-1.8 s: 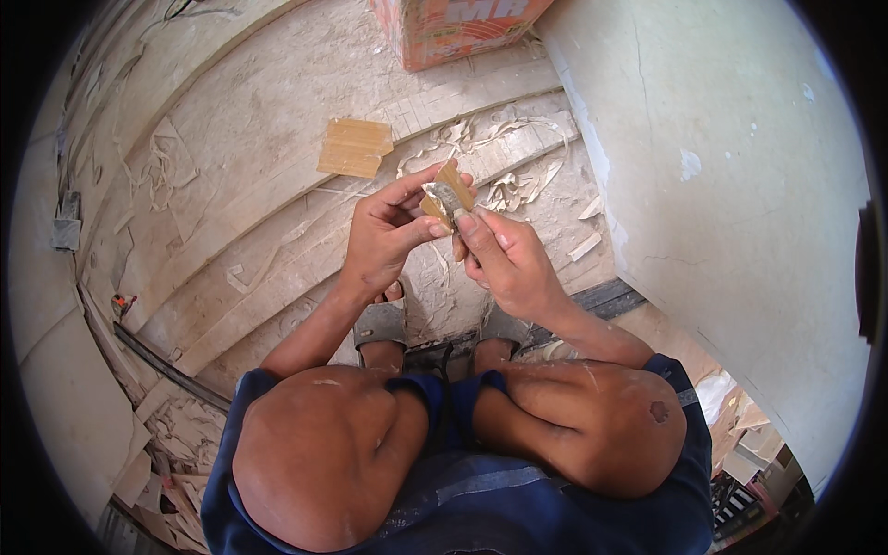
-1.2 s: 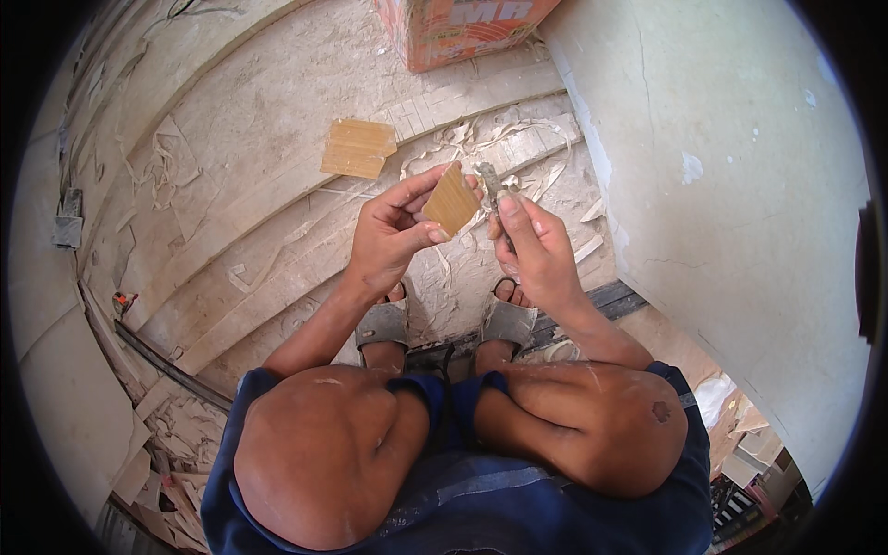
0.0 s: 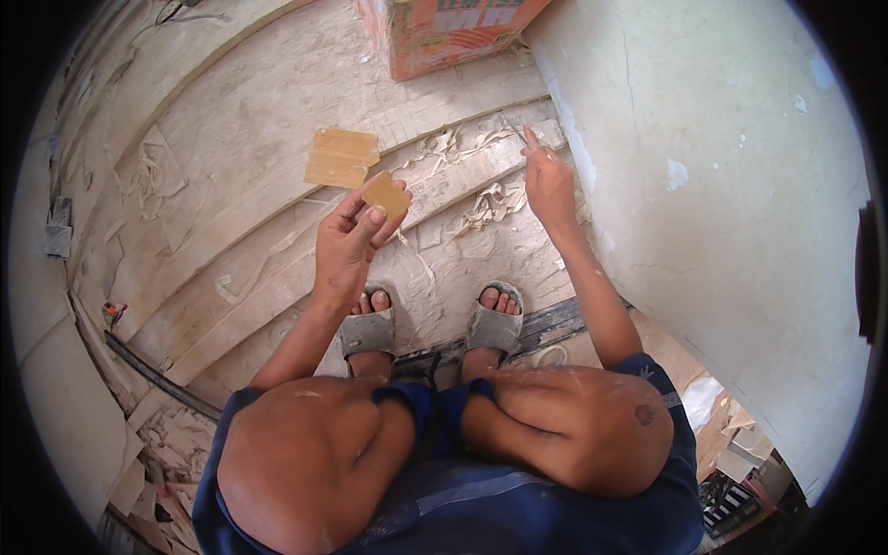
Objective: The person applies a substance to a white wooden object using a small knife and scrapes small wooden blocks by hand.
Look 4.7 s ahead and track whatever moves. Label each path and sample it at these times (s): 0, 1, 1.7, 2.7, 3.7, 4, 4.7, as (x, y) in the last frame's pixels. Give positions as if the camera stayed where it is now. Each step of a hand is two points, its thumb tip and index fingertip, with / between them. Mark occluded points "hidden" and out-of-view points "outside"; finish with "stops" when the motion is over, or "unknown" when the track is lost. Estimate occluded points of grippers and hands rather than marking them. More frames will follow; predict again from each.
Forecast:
small square laminate piece with tan front and dark back: (386, 196) (368, 199) (358, 203) (318, 199) (320, 194) (347, 213) (399, 238)
small glue-stained knife: (519, 136) (523, 149) (534, 174) (399, 198) (413, 200) (435, 190) (432, 191)
left hand: (380, 207)/(383, 177) (356, 205)/(367, 184) (341, 206)/(360, 190) (298, 204)/(318, 185) (323, 217)/(307, 174) (362, 247)/(337, 175) (399, 269)/(390, 193)
right hand: (530, 155)/(529, 129) (534, 172)/(527, 153) (544, 191)/(539, 183) (418, 219)/(400, 191) (420, 209)/(418, 214) (450, 218)/(440, 209) (433, 218)/(431, 218)

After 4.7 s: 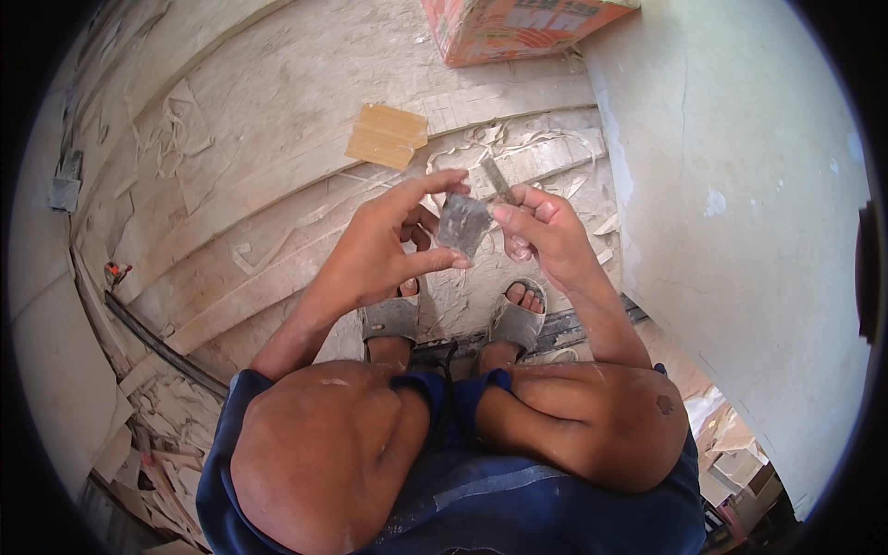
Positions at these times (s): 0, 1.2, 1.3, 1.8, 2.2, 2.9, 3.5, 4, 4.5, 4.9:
small square laminate piece with tan front and dark back: (462, 225) (452, 241) (462, 233) (457, 195) (459, 182) (460, 185) (457, 188) (475, 184) stops
small glue-stained knife: (499, 183) (493, 210) (495, 204) (497, 199) (492, 196) (500, 180) (488, 190) (497, 203) (480, 203) (496, 187)
left hand: (461, 257)/(459, 178) (437, 196)/(445, 224) (432, 183)/(458, 205) (424, 191)/(462, 192) (429, 189)/(465, 185) (423, 181)/(473, 176) (424, 187)/(464, 196) (438, 187)/(467, 215) (434, 185)/(467, 211) (434, 183)/(465, 218)
right hand: (499, 210)/(493, 209) (528, 218)/(506, 198) (525, 216)/(505, 193) (526, 218)/(509, 187) (524, 214)/(507, 186) (528, 214)/(515, 172) (509, 222)/(498, 182) (518, 228)/(507, 191) (507, 232)/(494, 193) (518, 219)/(511, 177)

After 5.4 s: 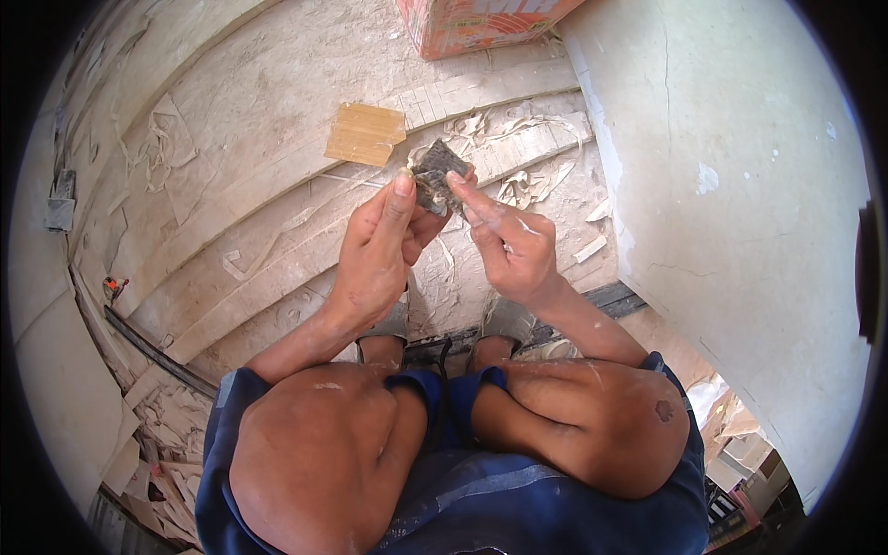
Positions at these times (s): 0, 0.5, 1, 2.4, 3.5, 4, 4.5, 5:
small square laminate piece with tan front and dark back: (437, 176) (435, 175) (449, 179) (386, 169) (363, 165) (425, 197) (445, 195) (431, 170)
small glue-stained knife: (445, 193) (444, 193) (461, 195) (493, 159) (473, 220) (516, 163) (500, 179) (500, 164)
left hand: (397, 175)/(445, 190) (396, 176)/(444, 171) (398, 182)/(455, 179) (383, 175)/(407, 164) (364, 181)/(373, 174) (430, 214)/(436, 195) (448, 219)/(444, 197) (424, 197)/(435, 191)
right hand: (478, 216)/(459, 181) (471, 215)/(453, 179) (486, 222)/(472, 180) (514, 178)/(497, 153) (493, 231)/(483, 226) (516, 191)/(506, 167) (488, 211)/(476, 207) (507, 184)/(487, 176)

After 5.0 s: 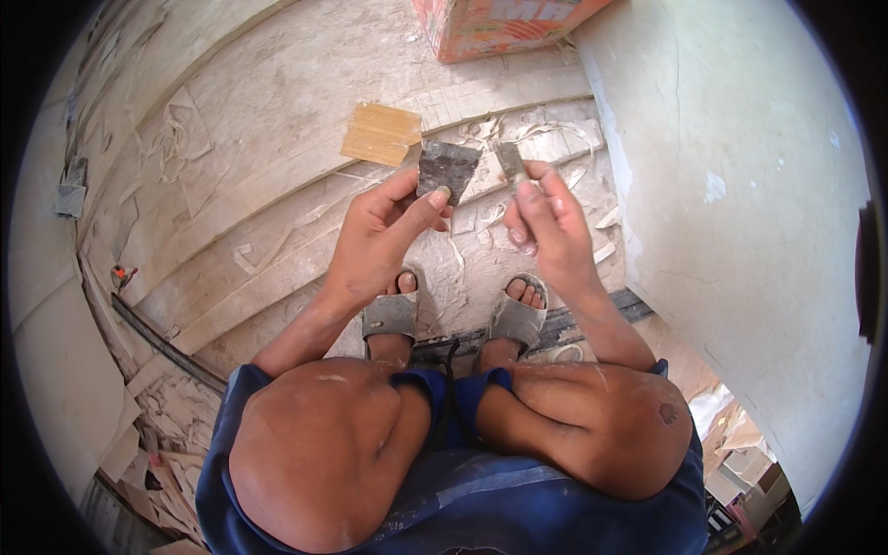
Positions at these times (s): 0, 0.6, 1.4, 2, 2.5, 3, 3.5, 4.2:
small square laminate piece with tan front and dark back: (447, 171) (452, 166) (455, 170) (454, 165) (462, 169) (461, 158) (463, 164) (466, 177)
small glue-stained knife: (513, 166) (506, 166) (481, 176) (490, 165) (459, 190) (503, 154) (492, 172) (457, 190)
left hand: (440, 197)/(450, 191) (441, 190)/(463, 176) (448, 188)/(468, 178) (447, 183)/(473, 171) (445, 184)/(471, 177) (453, 180)/(479, 164) (455, 183)/(476, 167) (463, 205)/(470, 216)
right hand: (520, 186)/(500, 178) (526, 190)/(512, 149) (503, 204)/(490, 162) (510, 195)/(497, 153) (482, 214)/(467, 174) (519, 183)/(511, 137) (506, 200)/(491, 158) (490, 220)/(472, 187)

